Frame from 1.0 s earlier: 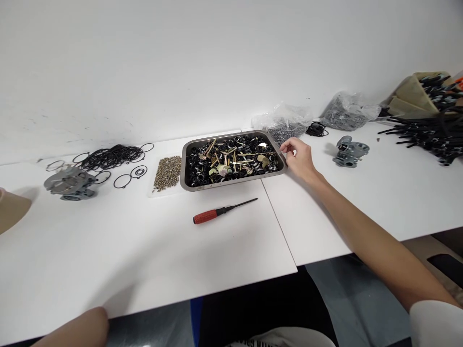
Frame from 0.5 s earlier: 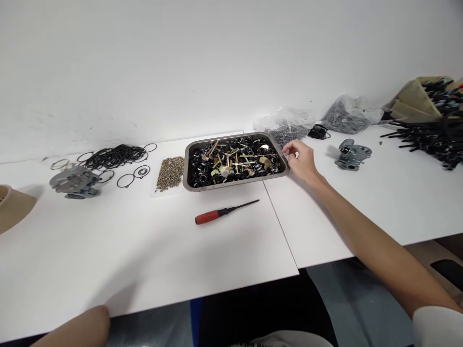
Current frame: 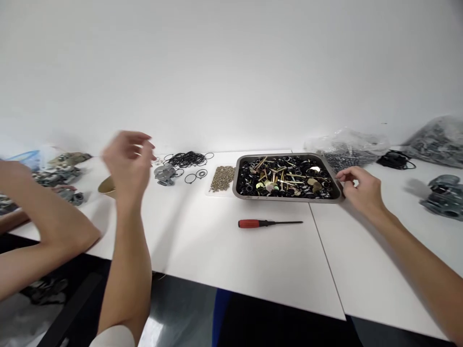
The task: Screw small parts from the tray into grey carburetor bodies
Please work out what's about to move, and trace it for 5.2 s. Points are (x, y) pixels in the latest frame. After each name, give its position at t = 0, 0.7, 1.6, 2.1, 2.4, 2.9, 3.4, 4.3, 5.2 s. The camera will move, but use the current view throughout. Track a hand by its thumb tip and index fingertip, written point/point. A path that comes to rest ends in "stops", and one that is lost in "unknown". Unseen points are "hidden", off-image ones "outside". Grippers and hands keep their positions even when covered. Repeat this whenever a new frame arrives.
grey carburetor body: (166, 174) (170, 173) (310, 250) (304, 250) stops
right hand: (347, 185)/(338, 179) (352, 182)/(343, 176) (334, 178)/(325, 178) (311, 173)/(304, 173) (305, 174)/(304, 178) (307, 168)/(302, 168) (307, 182)/(299, 176) (305, 173)/(299, 175) (255, 181)/(255, 176)

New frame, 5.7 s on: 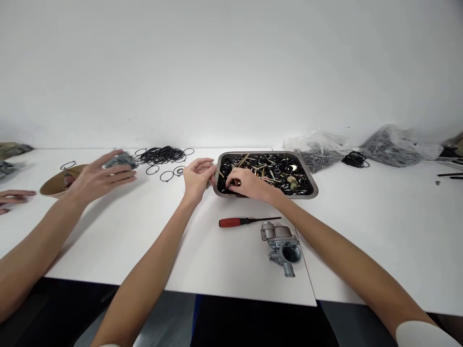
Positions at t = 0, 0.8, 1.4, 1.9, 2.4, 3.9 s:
brass shaft with black lever: (218, 173) (225, 175) (236, 179) (226, 176) (227, 179) (233, 232)
left hand: (219, 166)/(213, 162) (167, 166)/(172, 171) (236, 179)/(234, 175) (228, 173)/(228, 171) (228, 175)/(230, 174) (231, 225)/(225, 224)
right hand: (231, 187)/(226, 188) (230, 187)/(228, 182) (233, 176)/(233, 173) (236, 181)/(235, 180) (238, 192)/(234, 190) (265, 202)/(258, 214)

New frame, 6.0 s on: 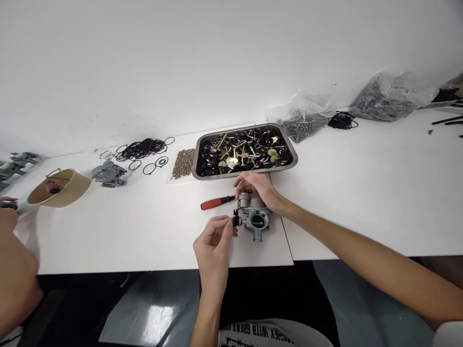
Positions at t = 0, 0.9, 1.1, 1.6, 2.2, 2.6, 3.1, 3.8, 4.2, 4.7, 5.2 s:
red-handled screwdriver: (226, 200) (226, 200) (226, 200) (226, 200) (226, 200) (220, 196) (146, 161) (153, 164) (153, 162) (145, 162) (145, 162)
left hand: (231, 221)/(234, 226) (237, 221)/(236, 220) (233, 224)/(233, 221) (233, 225)/(231, 218) (214, 208)/(216, 197) (216, 199)/(218, 193) (135, 148)/(134, 153) (144, 153)/(140, 155) (147, 152)/(141, 153) (135, 151)/(134, 155) (134, 152)/(133, 157)
right hand: (240, 171)/(235, 188) (238, 173)/(236, 190) (238, 174)/(236, 192) (237, 174)/(236, 193) (238, 174)/(235, 191) (243, 168)/(238, 185) (252, 158)/(246, 173) (247, 162)/(244, 179) (244, 161)/(245, 172) (219, 164)/(221, 165) (222, 156)/(221, 156)

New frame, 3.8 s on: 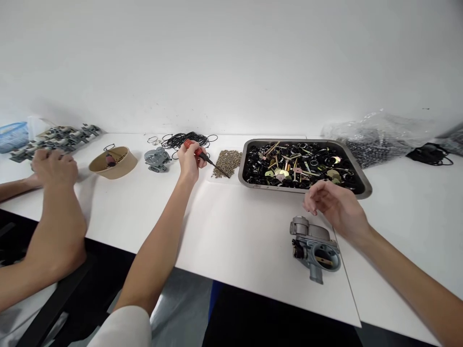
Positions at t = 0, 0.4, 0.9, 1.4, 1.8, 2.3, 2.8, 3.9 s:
red-handled screwdriver: (205, 157) (205, 156) (199, 154) (198, 154) (202, 151) (203, 148) (208, 154) (203, 151)
round brass plate: hidden (281, 175) (270, 173) (288, 168) (316, 199) (313, 201) (311, 207) (318, 218)
left hand: (200, 145)/(195, 146) (203, 145)/(197, 144) (193, 141)/(190, 145) (190, 142)/(189, 147) (193, 139)/(193, 144) (195, 136)/(195, 143) (204, 142)/(200, 143) (196, 139)/(192, 141)
right hand: (324, 180)/(311, 197) (319, 178)/(313, 189) (270, 172)/(271, 173) (286, 165)/(281, 164) (314, 197)/(311, 196) (314, 199)/(309, 197) (313, 204)/(313, 204) (322, 216)/(323, 214)

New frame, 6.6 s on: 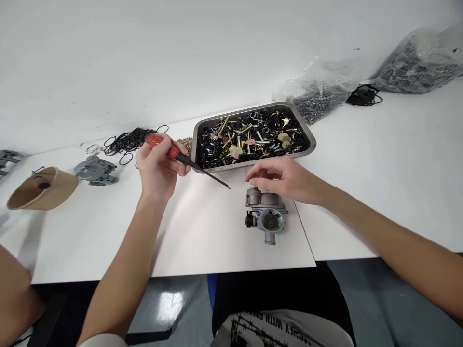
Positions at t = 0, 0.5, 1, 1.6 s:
small brass screw: (229, 188) (232, 191) (236, 186) (239, 189)
left hand: (173, 135)/(171, 146) (186, 141)/(182, 149) (173, 132)/(175, 147) (170, 130)/(177, 145)
right hand: (250, 183)/(247, 185) (250, 182)/(247, 184) (249, 184)/(246, 183) (244, 194)/(243, 190)

